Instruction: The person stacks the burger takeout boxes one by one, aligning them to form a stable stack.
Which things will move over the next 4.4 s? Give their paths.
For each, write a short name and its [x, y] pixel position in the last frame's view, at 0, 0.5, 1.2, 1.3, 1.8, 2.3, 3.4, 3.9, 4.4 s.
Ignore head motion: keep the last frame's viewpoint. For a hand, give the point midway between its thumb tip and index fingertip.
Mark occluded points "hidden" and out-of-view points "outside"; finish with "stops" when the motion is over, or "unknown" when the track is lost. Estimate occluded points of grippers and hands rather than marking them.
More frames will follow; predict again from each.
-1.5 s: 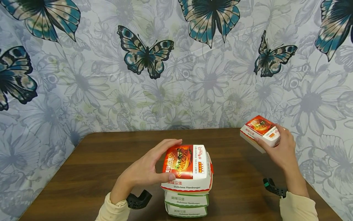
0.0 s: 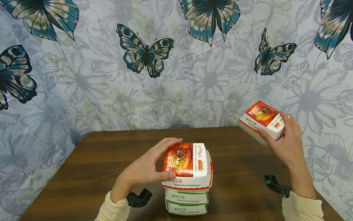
red and white burger takeout box: [261, 122] [261, 120] [258, 118] [258, 118] [255, 118] [250, 119] [233, 127] [223, 130] [213, 131]
left hand: [179, 158] [179, 158] [179, 158] [179, 158] [179, 157] [180, 157] [180, 155] [182, 153] [180, 150]
right hand: [272, 120] [272, 119] [270, 117] [270, 117] [267, 118] [262, 119] [244, 127] [232, 131] [222, 131]

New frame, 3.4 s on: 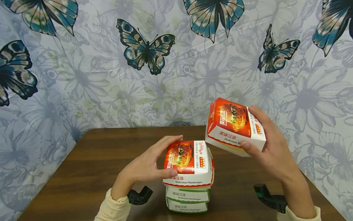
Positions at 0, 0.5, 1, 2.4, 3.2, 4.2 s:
red and white burger takeout box: [235, 126] [224, 129] [214, 130] [201, 142] [195, 144] [188, 144]
left hand: [180, 154] [182, 152] [181, 149] [180, 146] [178, 146] [174, 147]
right hand: [246, 126] [234, 130] [223, 130] [213, 145] [207, 146] [206, 147]

